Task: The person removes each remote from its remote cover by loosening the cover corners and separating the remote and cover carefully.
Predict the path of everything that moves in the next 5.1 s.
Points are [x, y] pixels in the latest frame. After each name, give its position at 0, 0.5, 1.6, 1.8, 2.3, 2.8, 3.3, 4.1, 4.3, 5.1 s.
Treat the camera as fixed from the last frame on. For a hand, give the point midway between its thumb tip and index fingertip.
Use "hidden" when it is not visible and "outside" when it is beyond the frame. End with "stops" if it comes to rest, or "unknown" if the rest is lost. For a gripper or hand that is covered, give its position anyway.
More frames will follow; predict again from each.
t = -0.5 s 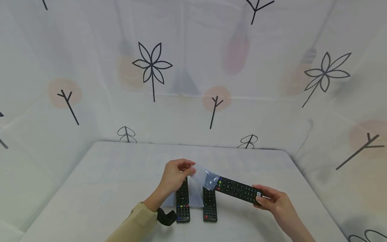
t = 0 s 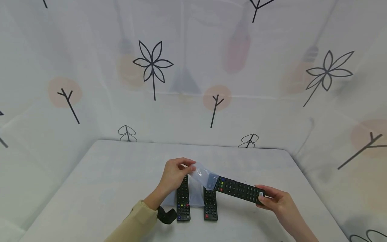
long black remote with white sticker: [237, 189] [239, 190] [243, 191] [246, 192] [248, 194] [248, 207] [244, 209] [240, 204] [245, 205] [242, 204]
translucent plastic remote cover: [204, 176] [205, 177] [203, 177] [202, 179] [204, 181] [210, 189] [216, 192] [223, 194] [224, 197] [223, 198]
left hand: [201, 167] [202, 167] [200, 168] [200, 168] [203, 170] [210, 176] [219, 181] [229, 183] stops
right hand: [262, 192] [264, 193] [270, 193] [272, 191] [276, 185] [268, 184] [258, 184] [252, 182] [252, 181] [248, 183]

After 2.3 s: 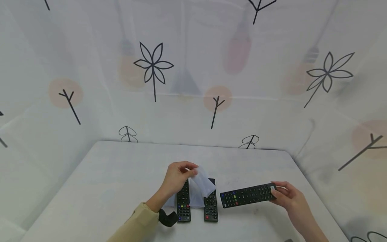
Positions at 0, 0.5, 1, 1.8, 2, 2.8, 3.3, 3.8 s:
long black remote with white sticker: [249, 195] [249, 208] [244, 211] [240, 205] [245, 206] [242, 205] [241, 204] [238, 205]
translucent plastic remote cover: [204, 182] [210, 189] [216, 193] [223, 195] stops
left hand: [203, 171] [210, 177] [219, 182] [229, 184] [231, 187] [229, 185] stops
right hand: [276, 186] [268, 185] [258, 185] [252, 183] [252, 182] [248, 184] [248, 184] [244, 184]

